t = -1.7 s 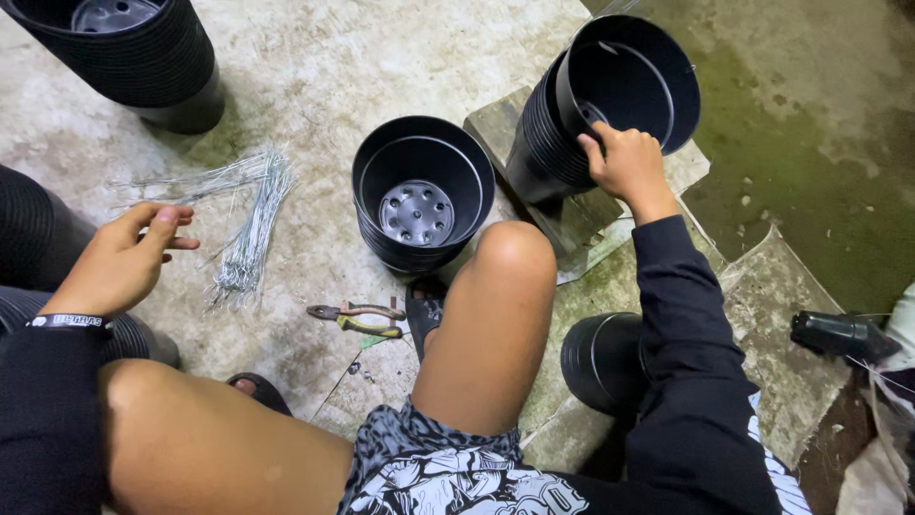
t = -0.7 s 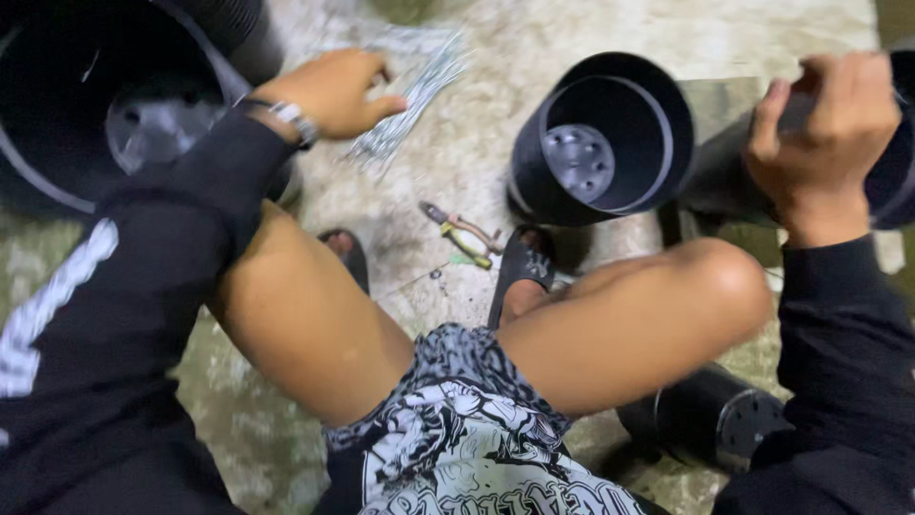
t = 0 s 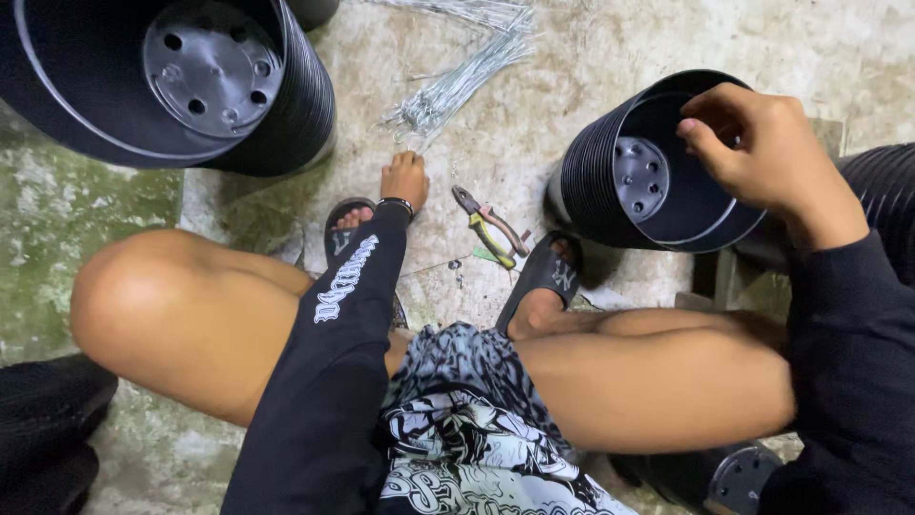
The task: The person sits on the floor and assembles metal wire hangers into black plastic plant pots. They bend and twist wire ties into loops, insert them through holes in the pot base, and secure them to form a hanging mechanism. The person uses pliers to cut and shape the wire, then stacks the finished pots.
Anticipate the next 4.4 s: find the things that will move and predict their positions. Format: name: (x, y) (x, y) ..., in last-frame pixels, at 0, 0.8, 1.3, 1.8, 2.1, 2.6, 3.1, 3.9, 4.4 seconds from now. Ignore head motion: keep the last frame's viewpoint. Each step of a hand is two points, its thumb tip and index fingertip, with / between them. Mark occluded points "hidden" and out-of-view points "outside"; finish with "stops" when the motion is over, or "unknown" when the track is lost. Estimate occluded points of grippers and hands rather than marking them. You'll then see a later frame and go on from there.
thin metal wire with looped end: (417, 149) (613, 154) (634, 169) (621, 153) (552, 112) (540, 111) (524, 109) stops
left hand: (435, 167)/(430, 146) (594, 162)/(598, 148) (620, 200)/(635, 166) (597, 158)/(620, 167) (578, 136)/(590, 133) (581, 142)/(593, 151) (570, 128)/(572, 142) (570, 136)/(576, 146) (568, 122)/(565, 137)
right hand: (686, 129)/(688, 115) (642, 178)/(641, 143) (630, 168)/(637, 158) (660, 131)/(650, 140) (603, 204)/(608, 195) (590, 212)/(600, 207) (586, 229)/(606, 208) (598, 188)/(617, 223) (594, 195)/(613, 205)

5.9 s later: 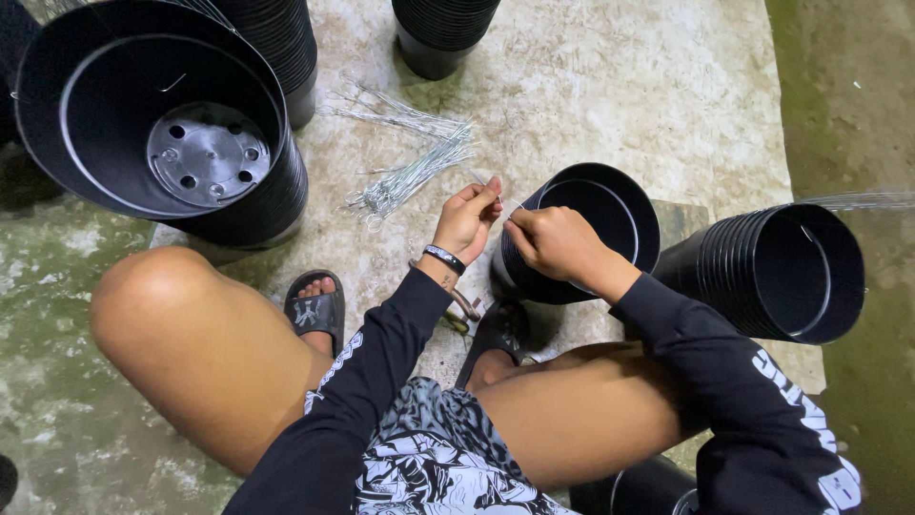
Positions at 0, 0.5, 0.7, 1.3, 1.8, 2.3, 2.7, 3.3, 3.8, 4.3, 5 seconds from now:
thin metal wire with looped end: (466, 172) (462, 176) (465, 176) (479, 177) (479, 173) (477, 178) (471, 220) (456, 335) (460, 302) (419, 260) (423, 269)
left hand: (497, 177)/(494, 190) (489, 178)/(483, 192) (487, 178)/(486, 190) (462, 151)/(461, 163) (391, 117)/(392, 133) (359, 113)/(363, 128) (379, 121)/(378, 135) (378, 241)/(368, 254) (400, 188)/(392, 201) (451, 213)/(435, 219) (476, 267)/(467, 257)
right hand: (509, 229)/(523, 236) (514, 223)/(522, 223) (507, 232)/(522, 227) (525, 215)/(548, 237) (592, 220)/(615, 242) (593, 248)/(620, 264) (575, 335)/(601, 362) (539, 433)/(534, 448) (524, 399)/(505, 383) (514, 308)/(512, 285) (485, 265)/(488, 260)

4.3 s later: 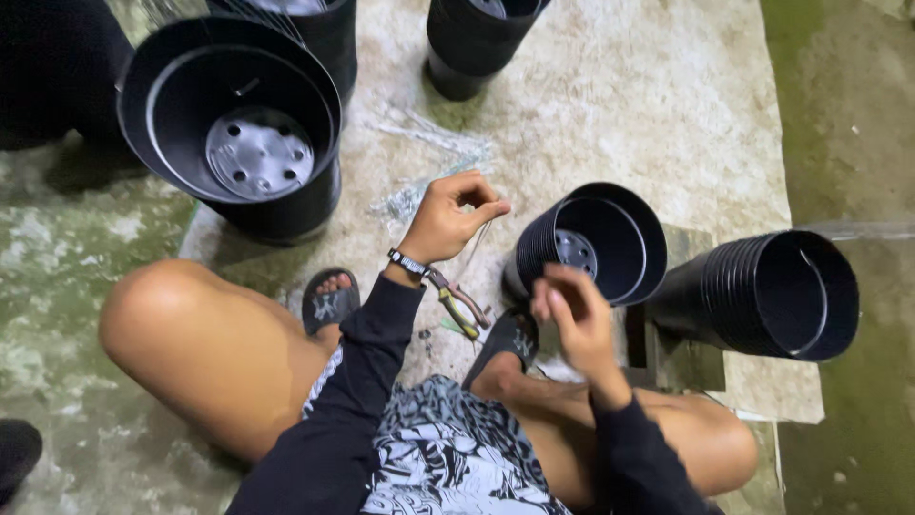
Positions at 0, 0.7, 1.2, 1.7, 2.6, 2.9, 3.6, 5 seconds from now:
thin metal wire with looped end: (475, 246) (469, 259) (473, 251) (448, 253) (437, 266) (428, 261) (400, 273) (395, 281)
pliers with yellow-green handles: (452, 299) (452, 299) (452, 299) (452, 299) (452, 299) (452, 299) (465, 286) (457, 288)
left hand: (506, 206)/(491, 211) (515, 261)/(507, 252) (520, 256)/(511, 247) (515, 245)/(512, 242) (484, 256)/(480, 255) (471, 253)/(470, 253) (451, 256)/(450, 256) (448, 263)/(448, 265)
right hand: (552, 296)/(550, 276) (528, 257)/(530, 253) (525, 244)/(529, 246) (522, 241)/(525, 245) (485, 251)/(486, 254) (484, 248)/(476, 247) (463, 289)/(476, 274) (444, 293)/(429, 282)

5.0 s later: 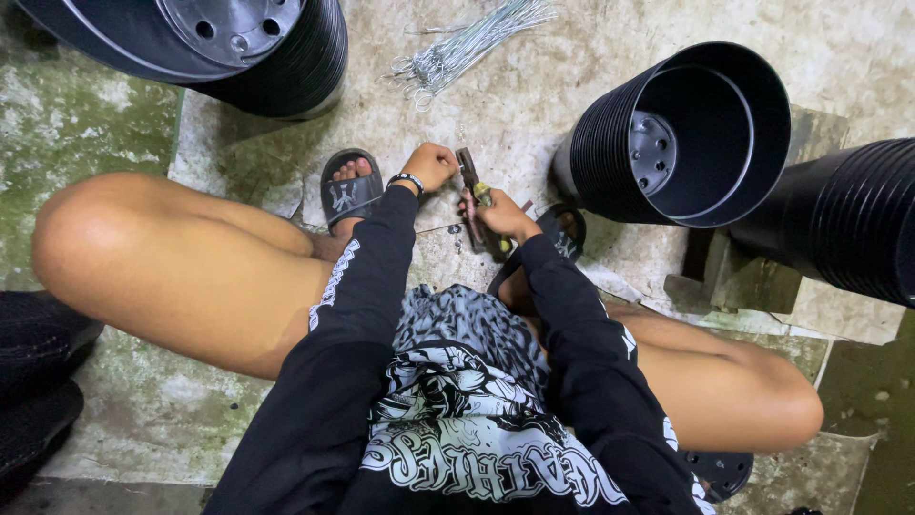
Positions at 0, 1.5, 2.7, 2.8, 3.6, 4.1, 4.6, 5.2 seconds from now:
right hand: (458, 204)/(441, 189) (450, 199)/(454, 201) (459, 196)/(467, 195) (460, 195)/(469, 195) (462, 194)/(471, 196) (466, 191)/(474, 192) (466, 187)/(473, 189) (455, 183)/(461, 191)

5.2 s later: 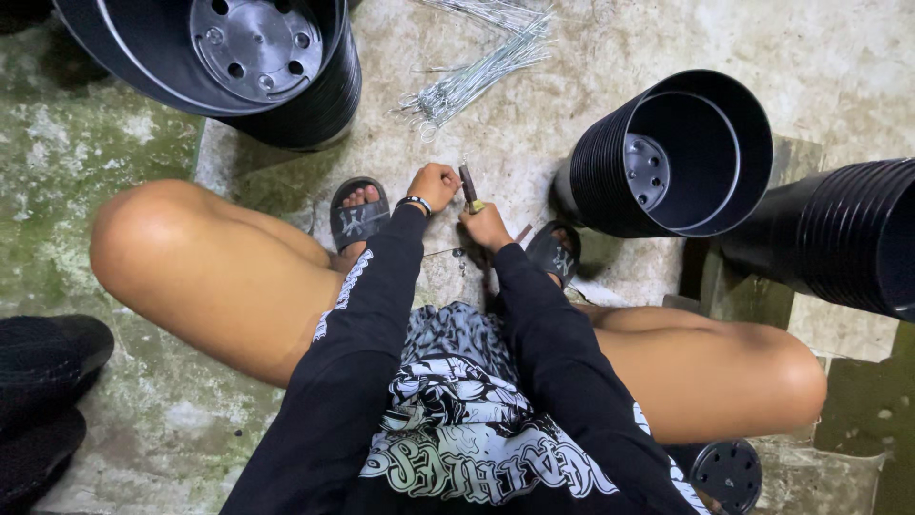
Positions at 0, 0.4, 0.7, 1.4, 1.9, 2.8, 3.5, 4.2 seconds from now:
thin metal wire with looped end: (412, 200) (410, 207) (416, 198) (477, 156) (506, 164) (523, 178) (534, 201) (535, 201)
pliers with yellow-green handles: (475, 205) (481, 201) (485, 211) (498, 233) stops
left hand: (466, 176)/(466, 177) (468, 176)/(465, 177) (483, 166)/(482, 167) (537, 151)/(532, 147) (565, 174)/(559, 170) (573, 186)/(568, 181) (563, 208)/(558, 202) (567, 210)/(562, 202)
right hand: (448, 205)/(454, 212) (469, 195)/(480, 191) (474, 222)/(499, 191) (546, 158)/(545, 156) (602, 181)/(612, 186) (609, 192)/(616, 213) (584, 212)/(576, 234) (586, 216)/(581, 235)

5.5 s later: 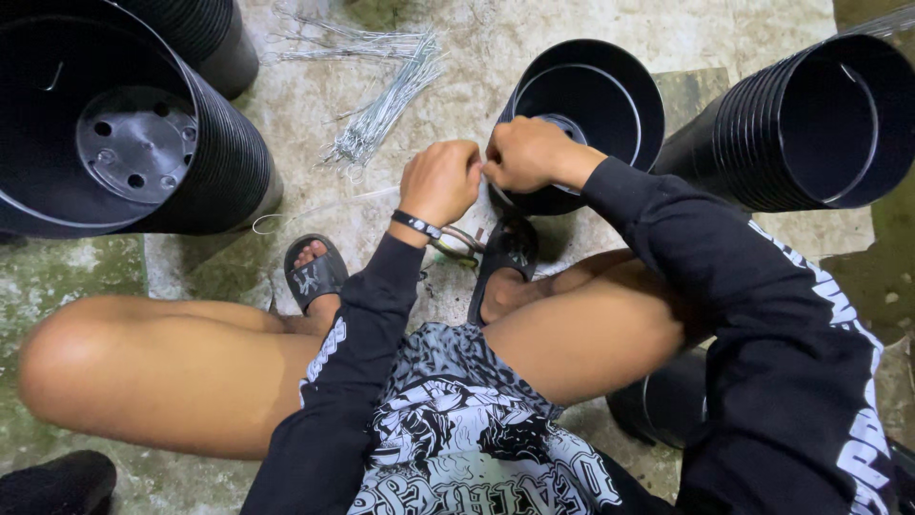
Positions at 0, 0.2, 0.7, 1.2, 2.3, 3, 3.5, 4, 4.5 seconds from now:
thin metal wire with looped end: (383, 192) (451, 142) (567, 84) (584, 87) (509, 3) (443, 154) (436, 153) (433, 160) (428, 155)
left hand: (478, 165)/(473, 164) (483, 133)/(477, 132) (521, 141)/(518, 137) (541, 140)/(540, 134) outside (422, 113)/(424, 73) (425, 134)/(434, 95) (424, 143)/(443, 96) (418, 134)/(434, 86)
right hand: (487, 167)/(498, 162) (507, 130)/(516, 127) (622, 24)/(640, 24) (638, 25)/(650, 35) (565, 72)/(569, 80) (445, 152)/(441, 148) (443, 152)/(439, 159) (441, 162)/(441, 170) (444, 154)/(450, 162)

